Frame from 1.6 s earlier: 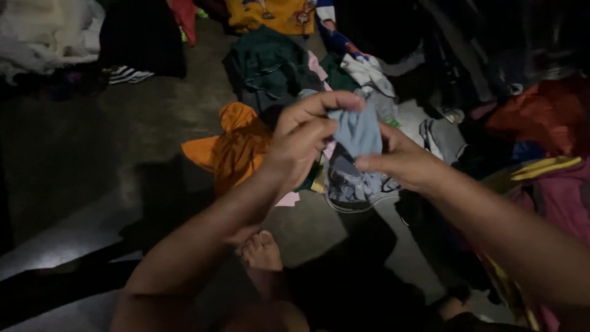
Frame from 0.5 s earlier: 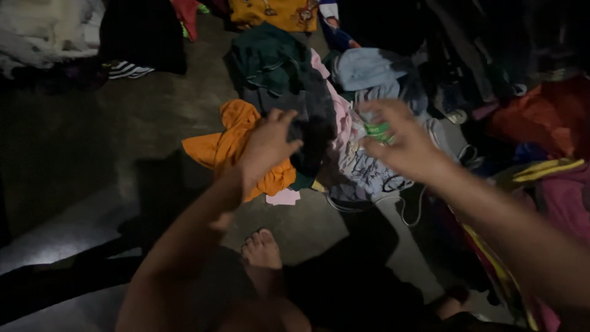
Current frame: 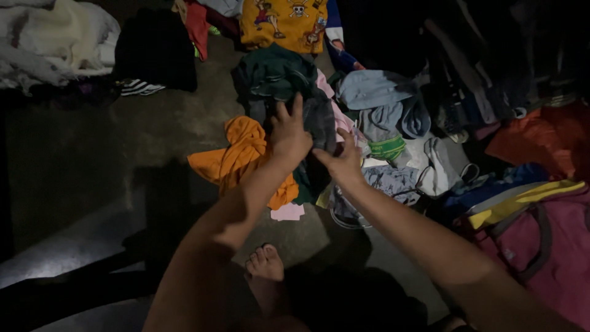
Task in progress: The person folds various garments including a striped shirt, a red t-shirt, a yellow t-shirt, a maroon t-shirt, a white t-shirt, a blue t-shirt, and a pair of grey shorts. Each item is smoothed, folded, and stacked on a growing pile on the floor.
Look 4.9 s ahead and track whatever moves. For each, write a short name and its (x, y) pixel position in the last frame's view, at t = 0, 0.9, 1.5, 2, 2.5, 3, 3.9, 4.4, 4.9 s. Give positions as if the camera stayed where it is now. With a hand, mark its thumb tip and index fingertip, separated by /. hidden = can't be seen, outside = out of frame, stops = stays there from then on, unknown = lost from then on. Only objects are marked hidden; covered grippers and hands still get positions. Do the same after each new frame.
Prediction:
grey camouflage pants: (313, 129) (400, 149) (392, 159) (360, 158) (285, 120) (326, 139) (409, 180) (377, 139) (385, 136)
left hand: (306, 136)/(297, 95) (344, 124)/(354, 95) (248, 48)/(254, 41) (350, 210)/(362, 179) (314, 162)/(313, 160) (318, 164)/(338, 166) (317, 152)/(336, 131) (395, 173)/(423, 155) (533, 247)/(542, 216)
right hand: (318, 152)/(332, 136) (407, 134)/(406, 93) (525, 154)/(506, 130) (463, 141)/(450, 130) (317, 154)/(310, 149) (360, 143)/(340, 146) (462, 221)/(451, 198) (461, 270)/(441, 236) (560, 292)/(574, 280)

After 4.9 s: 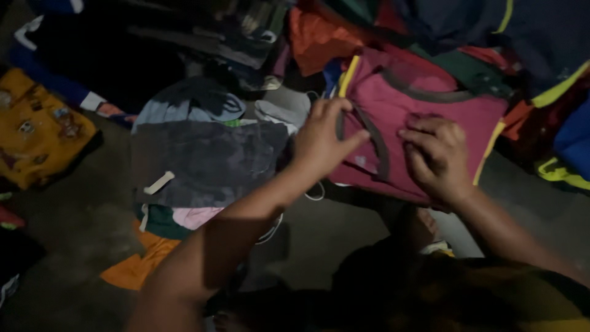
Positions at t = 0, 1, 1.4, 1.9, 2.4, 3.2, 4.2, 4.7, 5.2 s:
stack of folded shirts with maroon top: (419, 129) (424, 130) (417, 136) (432, 129) (432, 126) (305, 116) (400, 133) (407, 115) (397, 119)
left hand: (363, 136)/(347, 107) (344, 100)/(339, 92) (348, 100)/(341, 91) (344, 99)/(340, 91) (322, 95)/(322, 93) (266, 151)/(297, 152) (329, 132)/(335, 125) (331, 112)/(339, 118) (325, 118)/(329, 121)
right hand: (411, 145)/(406, 130) (548, 130)/(516, 121) (514, 150)/(464, 145) (522, 137)/(491, 127) (502, 134)/(475, 130) (383, 127)/(365, 103) (450, 171)/(448, 146) (504, 136)/(470, 135) (533, 131)/(452, 135)

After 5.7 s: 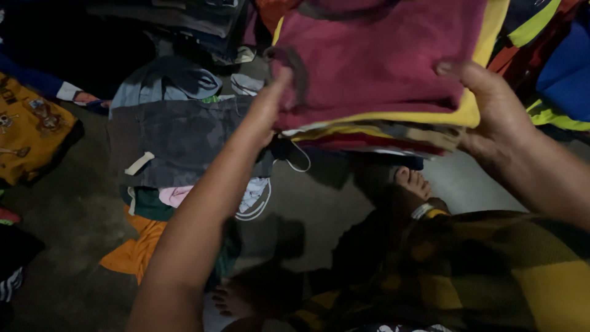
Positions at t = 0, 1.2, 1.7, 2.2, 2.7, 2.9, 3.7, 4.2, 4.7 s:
grey camouflage pants: (183, 143) (183, 143) (183, 143) (183, 143) (205, 129) (216, 122) (275, 85) (293, 85) (279, 77)
stack of folded shirts with maroon top: (378, 65) (197, 139) (225, 137) (220, 141) (199, 128) (174, 123) (436, 86) (423, 114) (412, 91)
left hand: (280, 77)/(289, 82) (144, 131)/(178, 116) (150, 158)/(167, 143) (152, 149)/(145, 137) (133, 197)/(142, 192) (252, 221)/(254, 212) (281, 85)/(308, 82) (298, 114)/(299, 97) (354, 96)/(356, 58)
right hand: (437, 72)/(431, 69) (261, 134)/(253, 127) (298, 151)/(300, 150) (280, 148)/(284, 145) (250, 127)/(257, 114) (224, 100)/(228, 110) (479, 107)/(465, 116) (476, 150)/(456, 147) (452, 141)/(494, 86)

